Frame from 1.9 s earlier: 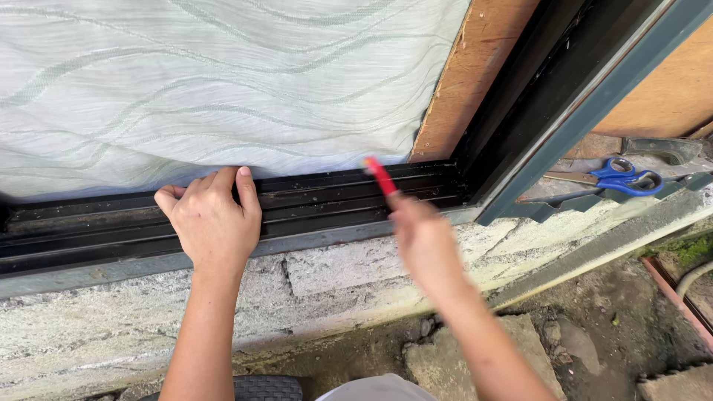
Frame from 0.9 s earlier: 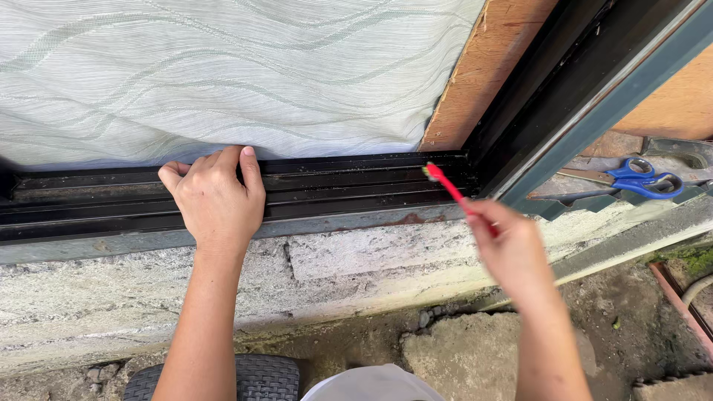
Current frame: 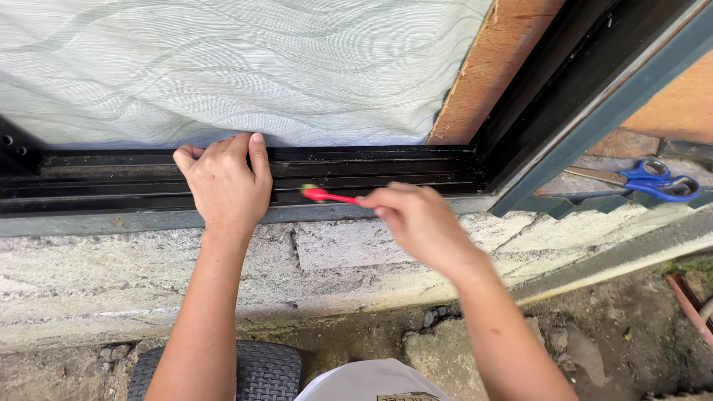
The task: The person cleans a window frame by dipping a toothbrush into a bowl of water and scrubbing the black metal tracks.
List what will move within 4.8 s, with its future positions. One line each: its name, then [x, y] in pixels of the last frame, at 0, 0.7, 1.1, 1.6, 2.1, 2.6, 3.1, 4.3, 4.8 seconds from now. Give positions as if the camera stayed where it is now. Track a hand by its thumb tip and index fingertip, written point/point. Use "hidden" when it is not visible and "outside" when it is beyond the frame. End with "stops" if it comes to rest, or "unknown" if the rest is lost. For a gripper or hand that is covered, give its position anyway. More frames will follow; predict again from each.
red toothbrush: [343, 198] [318, 179] [362, 176] [380, 157] [358, 150] [266, 162] [240, 188] outside outside
left hand: [255, 133]/[252, 147] [251, 137]/[252, 153] [247, 136]/[252, 151] [148, 143]/[185, 136] [167, 134]/[192, 142] [168, 137]/[194, 142] [20, 270]/[93, 203] outside outside
right hand: [373, 212]/[360, 202] [350, 176]/[343, 180] [385, 177]/[380, 178] [403, 155]/[397, 153] [384, 149]/[377, 145] [287, 158]/[280, 158] [272, 194]/[259, 193] outside outside

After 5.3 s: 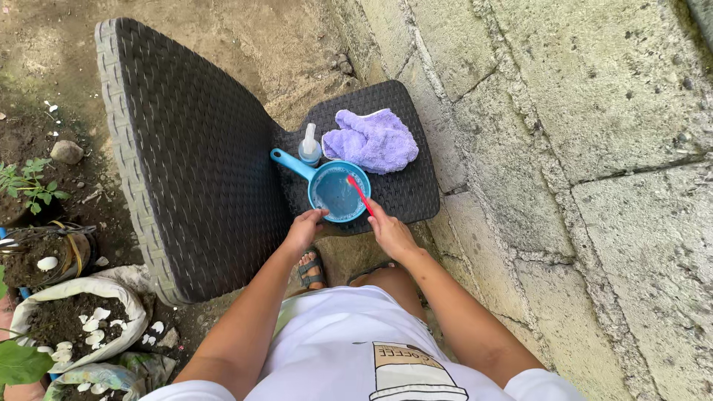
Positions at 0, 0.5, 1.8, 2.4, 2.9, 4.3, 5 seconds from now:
red toothbrush: [361, 195] [356, 192] [526, 192] outside outside outside outside
left hand: [318, 209]/[328, 209] [320, 211]/[330, 211] [441, 183]/[448, 186] [704, 119]/outside [707, 47]/outside outside outside
right hand: [371, 219]/[370, 198] [380, 227]/[370, 201] [530, 218]/[517, 205] outside outside outside outside

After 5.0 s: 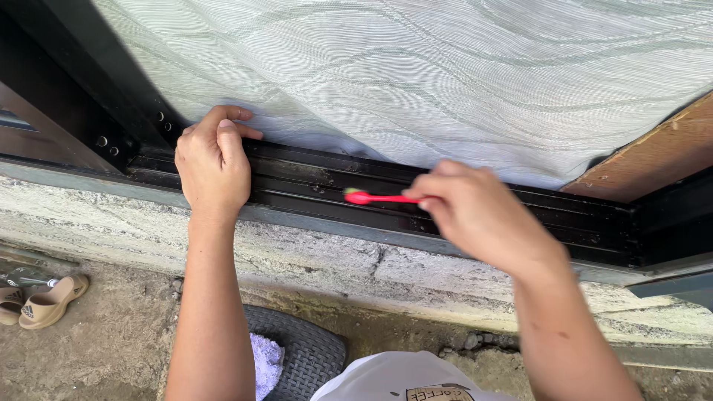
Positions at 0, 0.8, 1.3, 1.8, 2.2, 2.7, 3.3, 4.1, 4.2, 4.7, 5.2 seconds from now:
red toothbrush: [388, 198] [311, 174] [306, 174] [380, 186] [420, 175] [354, 165] [323, 168] [338, 178] [349, 182] [414, 238] [425, 310]
left hand: [226, 121]/[249, 118] [230, 125]/[256, 123] [224, 125]/[252, 123] [222, 125]/[250, 122] [227, 129]/[252, 126] [229, 132]/[254, 129] [226, 137]/[252, 132] [201, 140]/[237, 134] [203, 141]/[240, 137] [270, 232]/[314, 216] [351, 290]/[366, 284]
right hand: [423, 202]/[411, 202] [352, 183]/[339, 177] [340, 179]/[327, 176] [414, 195]/[405, 189] [451, 190]/[436, 181] [388, 173]/[379, 167] [357, 169]/[347, 170] [365, 189]/[352, 180] [382, 196]/[369, 187] [448, 254]/[429, 242] [451, 319]/[437, 309]

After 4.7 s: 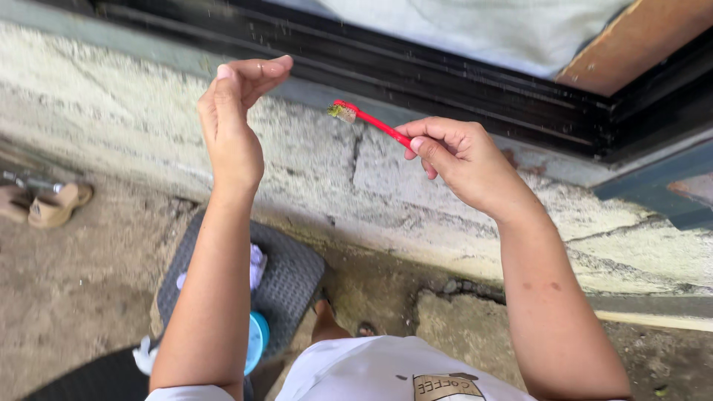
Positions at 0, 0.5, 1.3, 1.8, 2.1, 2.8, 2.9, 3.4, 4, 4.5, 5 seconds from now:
red toothbrush: [379, 126] [365, 194] [351, 277] [341, 300] [352, 321] [330, 325] [334, 325] [310, 350] [308, 323] stops
blue plastic water dipper: [253, 341] [253, 341] [253, 341] [253, 341] [253, 341] [253, 341] [253, 341] [253, 341] [279, 308] [260, 315] [268, 314]
black woven plastic chair: [267, 301] [267, 301] [267, 301] [267, 301] [267, 301] [267, 301] [267, 301] [267, 301] [209, 365] [196, 368] [202, 372]
left hand: [218, 70]/[272, 76] [309, 177]/[329, 182] [298, 284]/[293, 271] [278, 282]/[278, 267] [265, 261]/[268, 256] [309, 286]/[307, 288] [310, 285]/[307, 285] [312, 278]/[313, 283] [305, 299]/[329, 281] [277, 282]/[291, 283] [280, 279]/[295, 281]
right hand: [411, 148]/[395, 136] [412, 236]/[400, 226] [363, 342]/[359, 324] [345, 345]/[341, 337] [325, 358]/[327, 353] [307, 352]/[304, 362] [308, 341]/[314, 343] [278, 355]/[287, 348] outside outside outside

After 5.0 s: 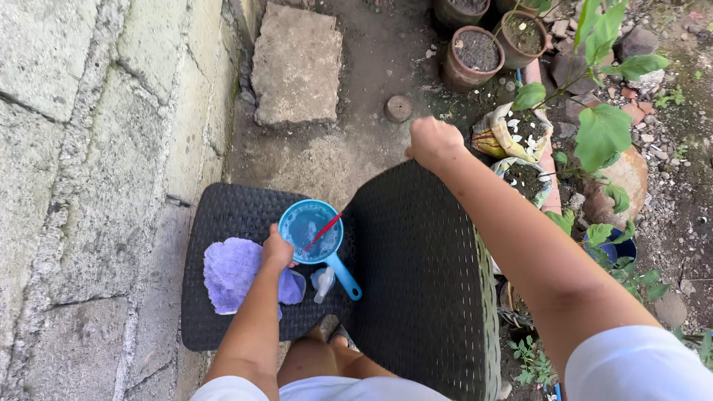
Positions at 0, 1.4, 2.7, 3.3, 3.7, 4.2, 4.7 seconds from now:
blue plastic water dipper: [311, 231] [322, 197] [282, 143] [305, 139] [308, 145] [289, 133] [277, 125]
black woven plastic chair: [373, 267] [380, 171] [302, 81] [313, 72] [311, 65] [281, 43] [260, 47]
left hand: [284, 246]/[283, 231] [332, 140]/[324, 132] [278, 170]/[260, 153] [284, 147]/[271, 145] [289, 158]/[283, 146] [268, 155]/[259, 135] [257, 144]/[247, 129]
right hand: [406, 157]/[423, 141] [405, 66]/[426, 54] outside outside outside outside outside

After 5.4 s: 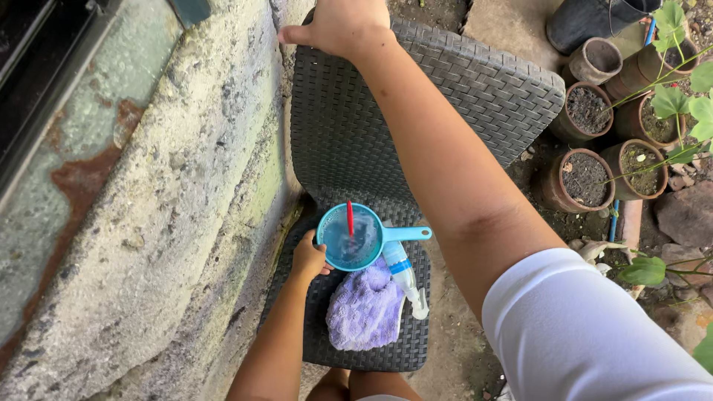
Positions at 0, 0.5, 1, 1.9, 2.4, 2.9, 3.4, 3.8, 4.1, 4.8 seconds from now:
red toothbrush: [350, 219] [350, 219] [350, 219] [358, 228] [377, 246] [366, 244] [160, 279] hidden hidden hidden
blue plastic water dipper: [350, 236] [353, 237] [360, 226] [360, 245] stops
black woven plastic chair: [373, 189] [380, 189] [387, 200] [396, 215] stops
left hand: [323, 246]/[316, 230] [324, 247]/[321, 231] [332, 236]/[330, 222] [325, 251]/[324, 241] [322, 271]/[321, 258] [305, 253]/[302, 246] [135, 373]/[107, 347] outside unknown
right hand: [284, 41]/[326, 16] [284, 63]/[337, 28] unknown

